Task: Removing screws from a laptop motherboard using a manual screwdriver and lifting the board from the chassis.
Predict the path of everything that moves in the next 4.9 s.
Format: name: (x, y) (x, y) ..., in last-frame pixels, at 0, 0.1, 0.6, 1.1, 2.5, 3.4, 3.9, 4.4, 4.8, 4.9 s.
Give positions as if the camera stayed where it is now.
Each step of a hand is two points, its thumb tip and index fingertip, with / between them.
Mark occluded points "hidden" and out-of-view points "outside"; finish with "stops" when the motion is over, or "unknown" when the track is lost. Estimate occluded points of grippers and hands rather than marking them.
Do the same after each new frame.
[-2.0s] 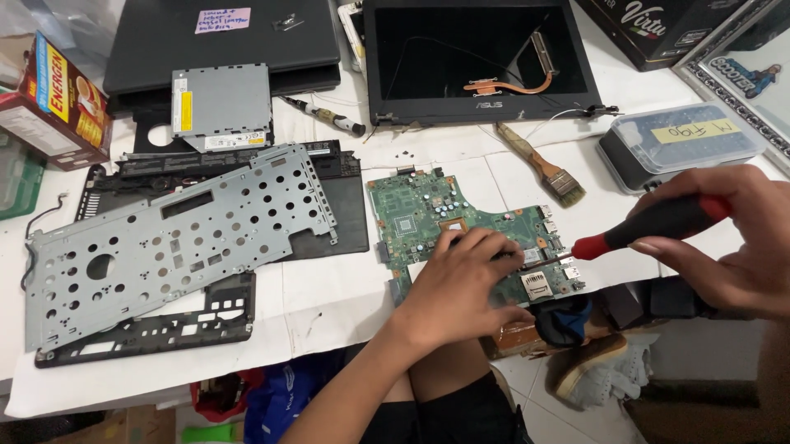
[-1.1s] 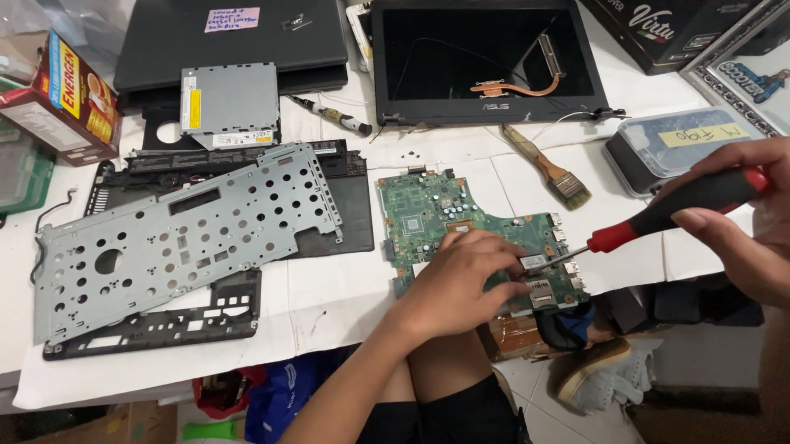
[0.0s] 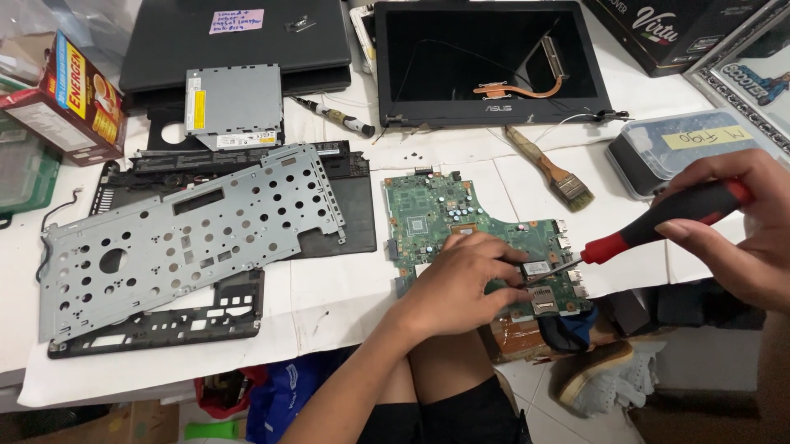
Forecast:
red and black screwdriver: (649, 227) (646, 231) (640, 236) (678, 230) (686, 326) (679, 335) (658, 345) (662, 336) stops
left hand: (529, 295)/(524, 296) (530, 299)/(520, 300) (530, 293)/(516, 292) (515, 270)/(521, 270) (493, 334)/(490, 355) (507, 360)/(489, 378) (513, 377)/(486, 397) (490, 350)/(522, 331) (478, 349)/(504, 364) (488, 357)/(497, 389)
right hand: (661, 226)/(681, 179) (657, 237)/(679, 180) (645, 243)/(671, 190) (704, 226)/(728, 186) (757, 333)/(736, 298) (743, 337)/(735, 306) (716, 346)/(702, 309) (719, 344)/(710, 307) (722, 345)/(723, 308) (721, 343)/(718, 308)

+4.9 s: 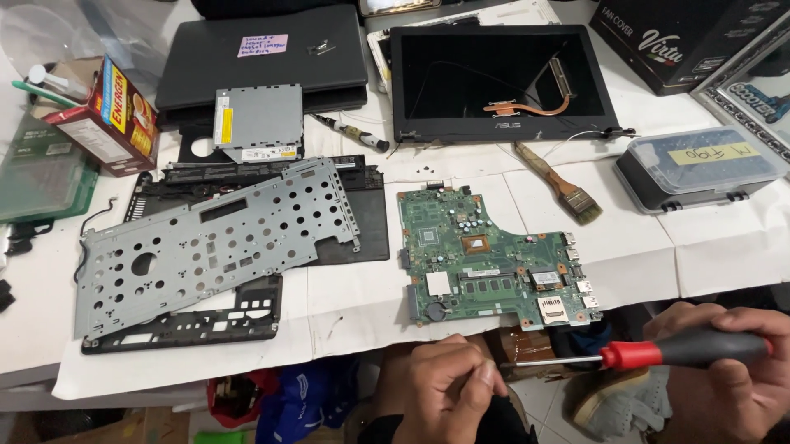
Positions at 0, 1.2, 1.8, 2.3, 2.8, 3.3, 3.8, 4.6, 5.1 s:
red and black screwdriver: (669, 350) (661, 367) (670, 373) (650, 356) (625, 349) (628, 346) (650, 334) (683, 257) (651, 261)
left hand: (492, 366)/(501, 399) (490, 381)/(495, 425) (498, 380)/(502, 379) (497, 379)/(497, 363) (485, 380)/(482, 361) (489, 375)/(485, 361) (519, 375)/(502, 338) (564, 330)/(539, 290) (566, 328)/(538, 294)
right hand: (725, 359)/(722, 325) (714, 385)/(718, 351) (730, 387)/(674, 351) (711, 357)/(683, 330) (663, 358)/(660, 316) (661, 350)/(665, 314) (686, 344)/(706, 304) (685, 270)/(754, 211) (650, 280)/(697, 218)

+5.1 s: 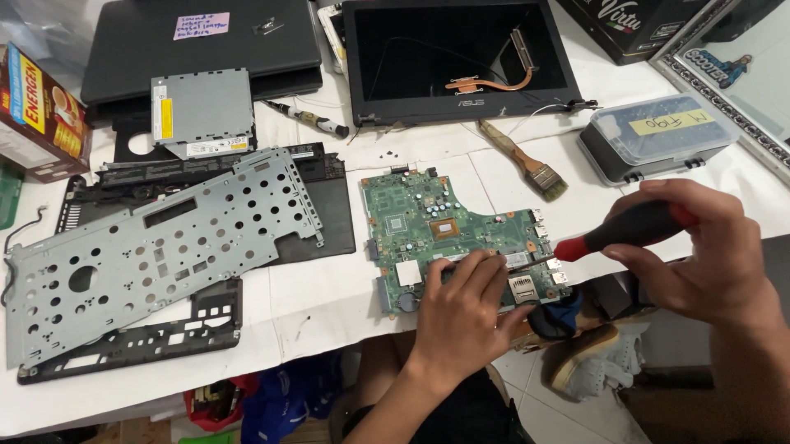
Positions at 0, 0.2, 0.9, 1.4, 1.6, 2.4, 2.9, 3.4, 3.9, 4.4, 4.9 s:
red and black screwdriver: (611, 234) (610, 234) (595, 231) (584, 227) (583, 228) (570, 204) (569, 215) (563, 208) (558, 226) (567, 209) (565, 212)
left hand: (532, 307)/(504, 274) (534, 307)/(505, 273) (535, 309)/(507, 275) (533, 307)/(506, 275) (535, 308)/(507, 275) (534, 290)/(504, 260) (530, 290)/(503, 257) (534, 288)/(500, 245) stops
right hand: (611, 253)/(653, 188) (612, 250)/(661, 186) (583, 248)/(628, 180) (581, 242)/(622, 180) (603, 234)/(620, 177) (605, 196)/(607, 138) (594, 222)/(605, 170) (594, 206)/(587, 146) (616, 226)/(583, 184) (605, 205)/(603, 162) (604, 207)/(595, 161)

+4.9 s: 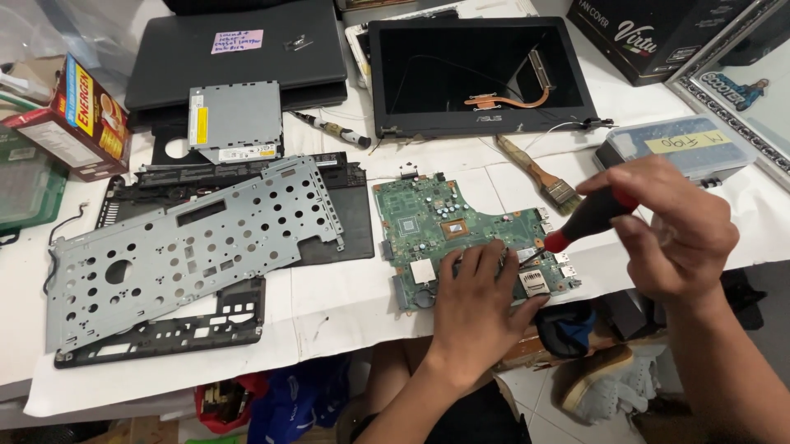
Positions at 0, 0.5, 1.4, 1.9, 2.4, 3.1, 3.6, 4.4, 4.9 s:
right hand: (618, 219)/(610, 175) (603, 228)/(616, 194) (614, 214)/(609, 170) (597, 221)/(600, 181) (592, 218)/(603, 169) (585, 231)/(600, 185) (608, 232)/(611, 191) (630, 214)/(614, 168) (637, 228)/(609, 192)

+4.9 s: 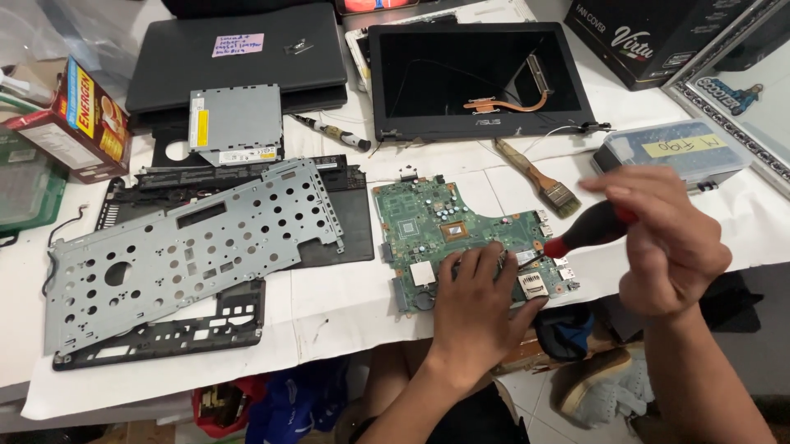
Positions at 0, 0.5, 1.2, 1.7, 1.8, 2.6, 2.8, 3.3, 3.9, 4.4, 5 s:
red and black screwdriver: (580, 233) (574, 231) (578, 235) (579, 227) (575, 231) (574, 225) (567, 223) (570, 221) (571, 224) stops
left hand: (547, 298)/(512, 259) (546, 298)/(511, 260) (512, 303)/(514, 259) (507, 304)/(514, 255) (509, 305)/(514, 255) (515, 312)/(514, 254) (516, 311)/(514, 255) (517, 312)/(513, 255) (516, 311)/(512, 256) (514, 310)/(516, 258) (509, 308)/(515, 256)
right hand: (635, 230)/(607, 195) (627, 220)/(602, 189) (624, 238)/(607, 212) (633, 224)/(606, 186) (626, 218)/(605, 193) (592, 230)/(601, 195) (605, 219)/(593, 179) (576, 227)/(583, 186) (578, 222)/(583, 189) (588, 234)/(596, 198) (584, 224)/(594, 191)

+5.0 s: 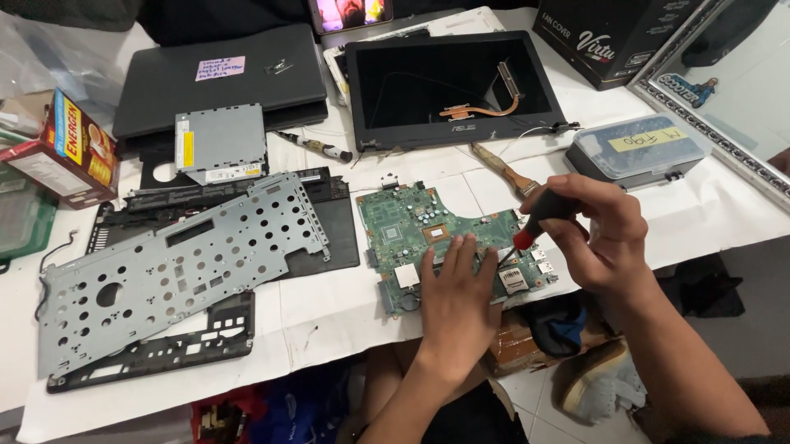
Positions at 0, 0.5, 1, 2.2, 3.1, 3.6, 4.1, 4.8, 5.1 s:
red and black screwdriver: (539, 218) (542, 224) (545, 230) (536, 241) (550, 66) (511, 53) (488, 95) (476, 111) (503, 76)
green laptop motherboard: (451, 247) (451, 246) (451, 248) (452, 253) (455, 251) (457, 251) (480, 251) (450, 254) (446, 257)
copper heat pipe heatsink: (491, 110) (491, 110) (491, 110) (491, 110) (491, 110) (491, 110) (491, 110) (465, 115) (476, 72)
left hand: (492, 303)/(493, 253) (486, 308)/(491, 254) (487, 304)/(491, 254) (496, 310)/(493, 259) (498, 303)/(504, 257) (493, 302)/(508, 273) (528, 297)/(503, 250) (403, 261)/(386, 239) (398, 260)/(389, 238)
right hand: (548, 216)/(553, 184) (544, 221)/(558, 192) (544, 232)/(565, 203) (544, 213)/(531, 199) (587, 1)/(578, 25) (498, 69)/(533, 63) (486, 107)/(482, 94) (480, 130)/(480, 113) (494, 103)/(492, 79)

